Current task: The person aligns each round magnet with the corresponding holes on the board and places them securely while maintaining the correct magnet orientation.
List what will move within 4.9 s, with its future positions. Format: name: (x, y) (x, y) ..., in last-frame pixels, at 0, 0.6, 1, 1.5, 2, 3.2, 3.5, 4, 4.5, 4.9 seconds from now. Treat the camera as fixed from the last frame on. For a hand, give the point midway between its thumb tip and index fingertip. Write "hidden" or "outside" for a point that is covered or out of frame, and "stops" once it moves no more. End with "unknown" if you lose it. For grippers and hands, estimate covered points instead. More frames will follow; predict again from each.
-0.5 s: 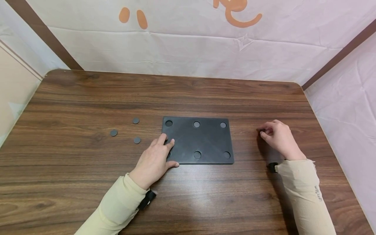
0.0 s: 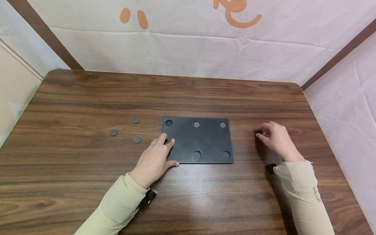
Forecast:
round dark gray magnet: (258, 132) (252, 135) (249, 136) (242, 140) (239, 142) (228, 152) stops
right hand: (249, 133) (244, 136) (240, 137) (234, 141) (229, 143) (220, 153) stops

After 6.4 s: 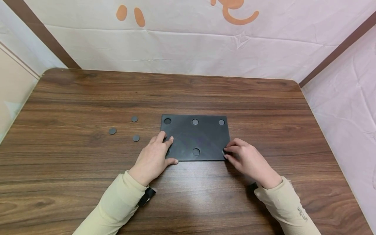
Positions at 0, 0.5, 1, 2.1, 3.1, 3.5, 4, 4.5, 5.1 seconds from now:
left hand: (168, 149) (168, 149) (168, 149) (167, 148) (142, 139) (132, 137) stops

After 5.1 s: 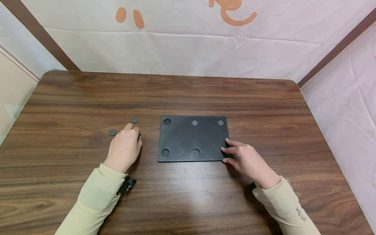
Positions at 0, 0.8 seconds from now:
round dark gray magnet: (140, 136) (148, 130)
left hand: (132, 137) (140, 131)

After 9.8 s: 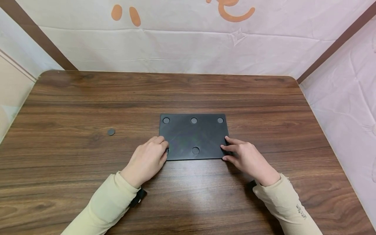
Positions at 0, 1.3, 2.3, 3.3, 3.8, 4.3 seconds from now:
left hand: (158, 153) (155, 148) (134, 138) (115, 135) (111, 134) (108, 134)

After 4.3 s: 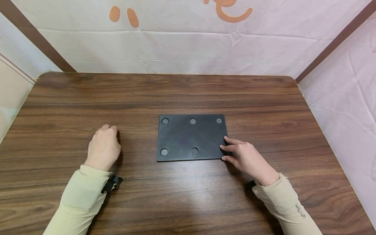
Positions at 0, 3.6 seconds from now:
left hand: (107, 136) (153, 142)

